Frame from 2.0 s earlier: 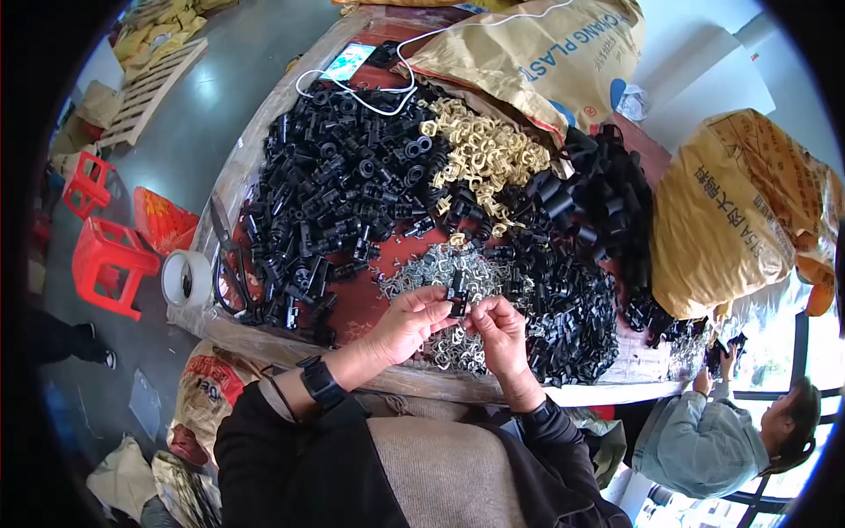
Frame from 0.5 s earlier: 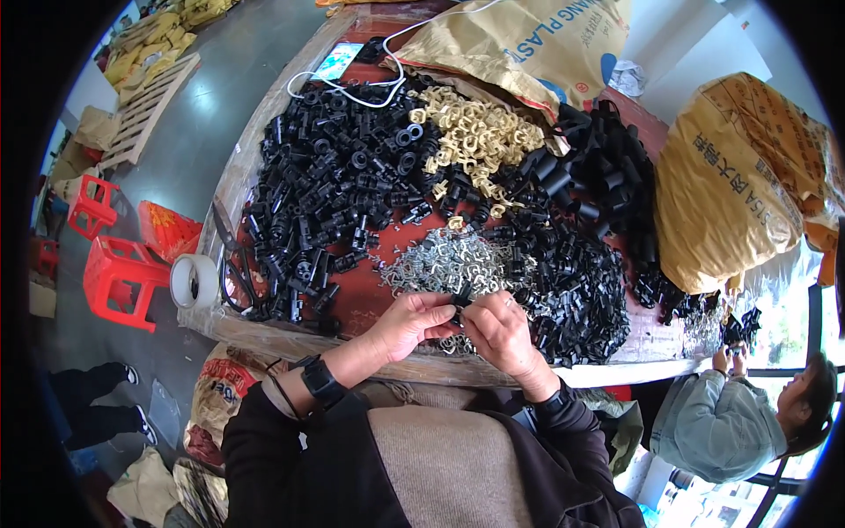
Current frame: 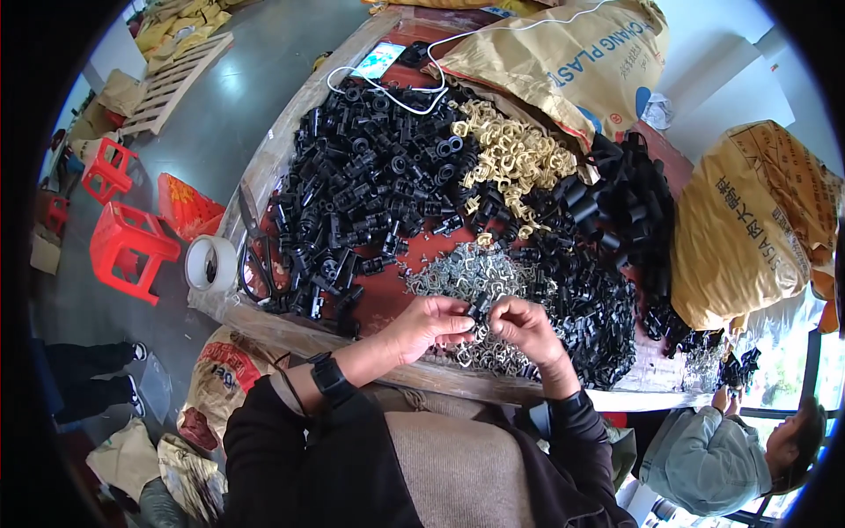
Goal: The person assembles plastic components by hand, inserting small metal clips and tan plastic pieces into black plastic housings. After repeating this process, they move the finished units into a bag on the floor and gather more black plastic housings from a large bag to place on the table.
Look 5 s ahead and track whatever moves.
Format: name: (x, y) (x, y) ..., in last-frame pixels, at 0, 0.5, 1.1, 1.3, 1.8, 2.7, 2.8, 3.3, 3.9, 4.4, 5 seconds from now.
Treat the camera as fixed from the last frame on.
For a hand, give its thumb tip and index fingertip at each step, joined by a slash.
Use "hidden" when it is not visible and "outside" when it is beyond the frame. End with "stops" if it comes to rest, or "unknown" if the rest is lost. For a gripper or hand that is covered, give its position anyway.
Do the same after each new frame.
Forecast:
black plastic housing: (478, 310) (453, 283) (476, 296) (474, 298) (439, 267) (465, 283) (466, 283) (468, 280) (470, 288) (473, 297) (473, 296)
tan plastic piece: (485, 239) (482, 269) (479, 313) (473, 309) (440, 279) (463, 298) (464, 296) (468, 291) hidden hidden (467, 306)
left hand: (468, 323)/(475, 317) (447, 293)/(451, 285) (463, 310)/(469, 301) (464, 309)/(471, 305) (433, 278)/(438, 277) (455, 291)/(461, 288) (458, 292)/(465, 287) (463, 292)/(466, 284) (463, 300)/(468, 292) (461, 295)/(470, 296) (459, 296)/(466, 309)
right hand: (490, 331)/(495, 319) (488, 244)/(490, 231) (484, 307)/(484, 310) (480, 303)/(481, 301) (457, 260)/(459, 247) (486, 305)/(485, 287) (487, 304)/(486, 287) (483, 301)/(482, 291) (475, 304)/(478, 307) (476, 310)/(482, 295) (489, 326)/(495, 310)

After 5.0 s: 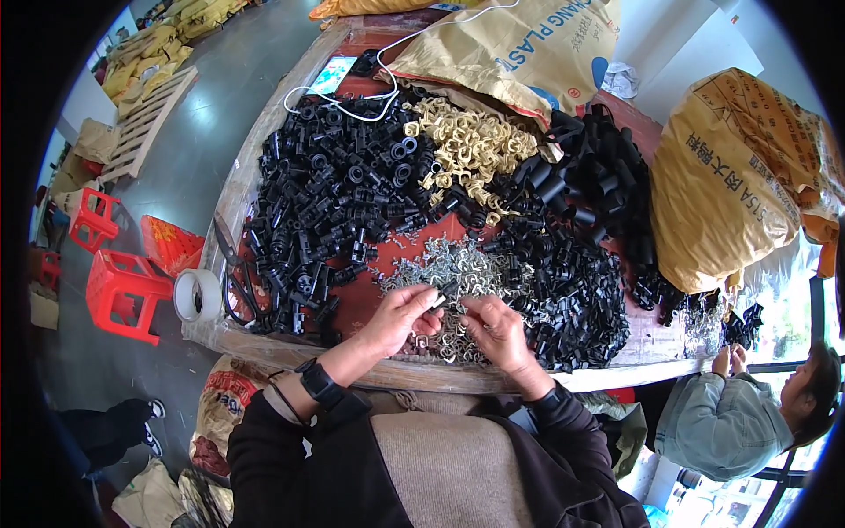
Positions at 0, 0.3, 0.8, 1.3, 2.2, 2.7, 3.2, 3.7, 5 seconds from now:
black plastic housing: (445, 290) (441, 286) (442, 292) (447, 329) (448, 333) hidden hidden hidden hidden
black plastic housing: (347, 273) (347, 273) (347, 273) (347, 273) (347, 273) (347, 273) (348, 280) (349, 286) (422, 303)
tan plastic piece: (438, 301) (432, 297) (441, 313) (451, 329) hidden hidden hidden hidden hidden
black plastic sleeve: hidden hidden (567, 210) (475, 340) (470, 349) (480, 371) hidden hidden hidden
left hand: (430, 292)/(440, 304) (425, 290)/(434, 300) (432, 294)/(439, 290) (454, 335)/(459, 321) (459, 343)/(462, 322) (468, 349)/(465, 309) (355, 282)/(348, 252) (337, 283)/(337, 275) (439, 311)/(434, 301)
right hand: (466, 318)/(468, 301) (548, 229)/(546, 211) (568, 221)/(572, 194) (463, 362)/(457, 317) (454, 369)/(459, 315) (467, 408)/(453, 340) (629, 401)/(635, 399) (545, 330)/(548, 321) (449, 305)/(451, 302)

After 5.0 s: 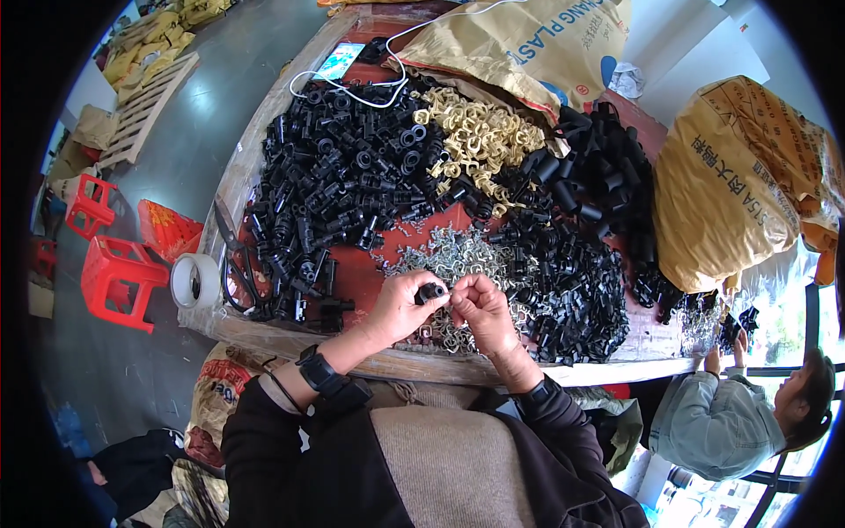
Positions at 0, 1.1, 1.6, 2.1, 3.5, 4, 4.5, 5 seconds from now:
black plastic housing: (429, 292) (422, 284) (427, 293) (450, 293) (458, 308) (451, 298) (449, 304) (437, 286)
left hand: (445, 301)/(440, 290) (442, 290)/(442, 296) (447, 300)/(447, 303) (441, 295)/(455, 291) (453, 315)/(464, 315) (439, 300)/(451, 302) (434, 304)/(445, 303) (427, 286)/(435, 290)
right hand: (455, 294)/(457, 291) (452, 303)/(455, 294) (457, 311)/(460, 305) (461, 312)/(465, 307) (463, 330)/(464, 321) (480, 300)/(483, 290) (489, 297)/(492, 298) (469, 320)/(464, 312)

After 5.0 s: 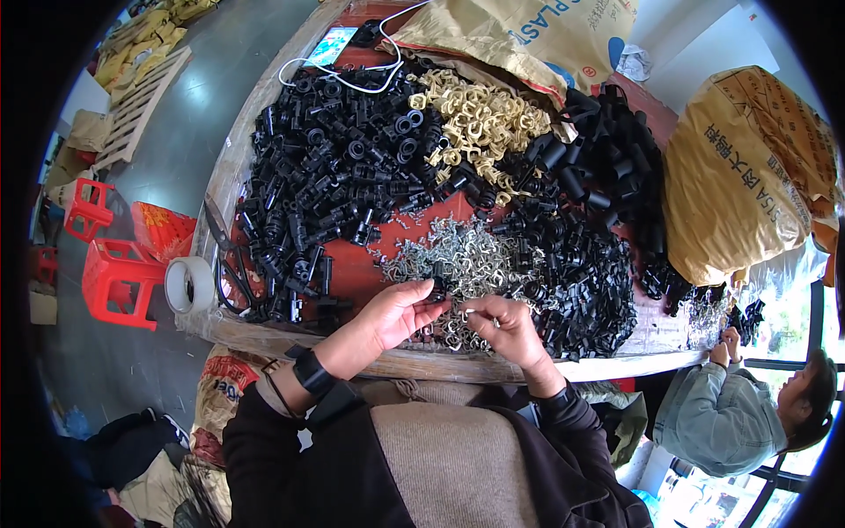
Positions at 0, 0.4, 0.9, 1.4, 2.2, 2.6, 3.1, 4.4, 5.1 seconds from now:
black plastic housing: (438, 282) (444, 281) (447, 279) (446, 276) (451, 288) (452, 303) (456, 303) (458, 308) (461, 313)
left hand: (428, 281)/(436, 285) (433, 281)/(441, 286) (431, 278)/(439, 282) (430, 278)/(440, 282) (436, 294)/(442, 289) (441, 306)/(448, 304) (443, 311)/(449, 304) (446, 313)/(455, 311) (449, 320)/(456, 316)
right hand: (472, 317)/(468, 308) (464, 329)/(461, 319) (464, 334)/(457, 322) (458, 339)/(448, 323) (469, 344)/(467, 329) (469, 342)/(465, 330) (471, 343)/(471, 332) (463, 338)/(464, 330) (466, 349)/(466, 339)

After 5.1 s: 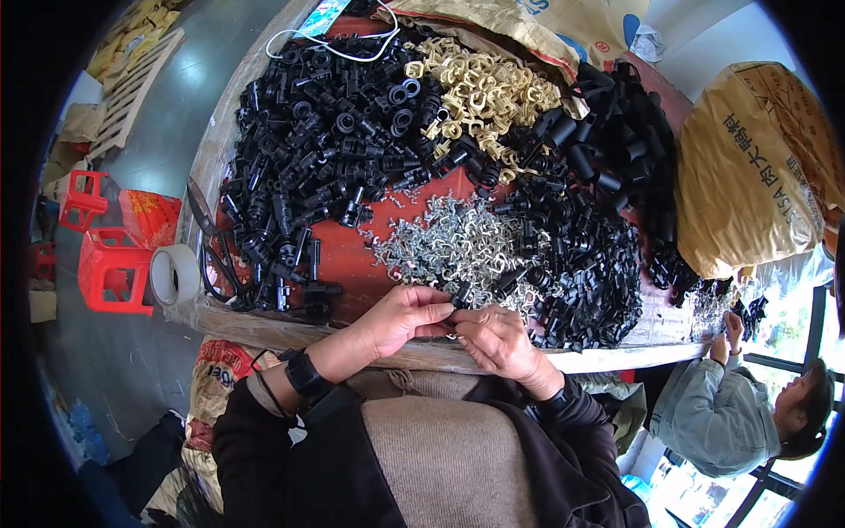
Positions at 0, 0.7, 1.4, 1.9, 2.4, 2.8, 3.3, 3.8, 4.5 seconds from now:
black plastic housing: (458, 300) (458, 300) (456, 306) (459, 306) (453, 288) (448, 284) (445, 284) (444, 288) (457, 292)
left hand: (445, 307)/(453, 302) (443, 305)/(452, 304) (442, 304)/(452, 305) (443, 306)/(452, 307) (431, 291)/(442, 286) (428, 290)/(438, 279) (428, 291)/(437, 277) (429, 296)/(443, 285) (437, 296)/(450, 289)
right hand: (463, 339)/(463, 329) (459, 330)/(461, 323) (470, 332)/(473, 325) (464, 335)/(466, 328) (470, 296)/(467, 299) (469, 292)/(467, 294) (465, 297)/(465, 302) (471, 296)/(470, 302) (469, 304)/(475, 303)

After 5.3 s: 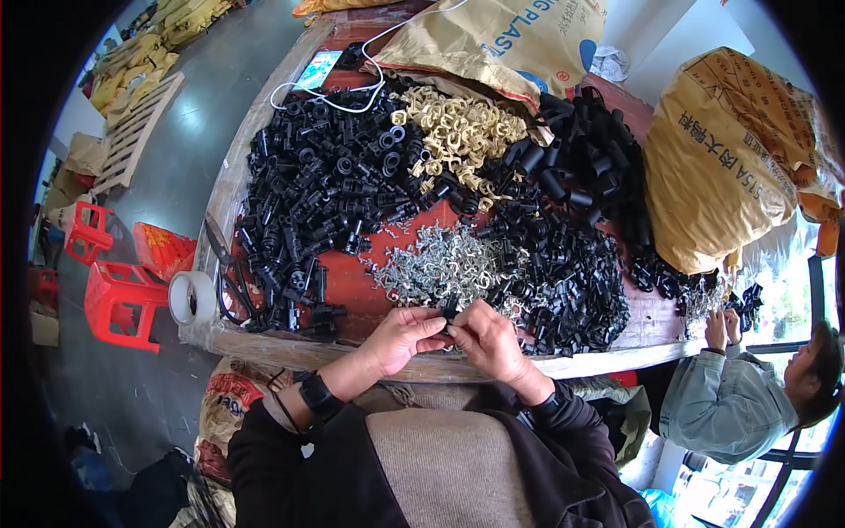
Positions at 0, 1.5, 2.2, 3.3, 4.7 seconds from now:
black plastic housing: (449, 312) (442, 307) (444, 300) (352, 300) (438, 320)
left hand: (436, 320)/(447, 317) (427, 317)/(437, 311) (426, 305)/(439, 308) (350, 312)/(359, 303) (429, 335)/(439, 332)
right hand: (454, 328)/(461, 326) (444, 328)/(454, 321) (490, 243)/(490, 232) (460, 215)/(453, 199) (479, 334)/(486, 327)

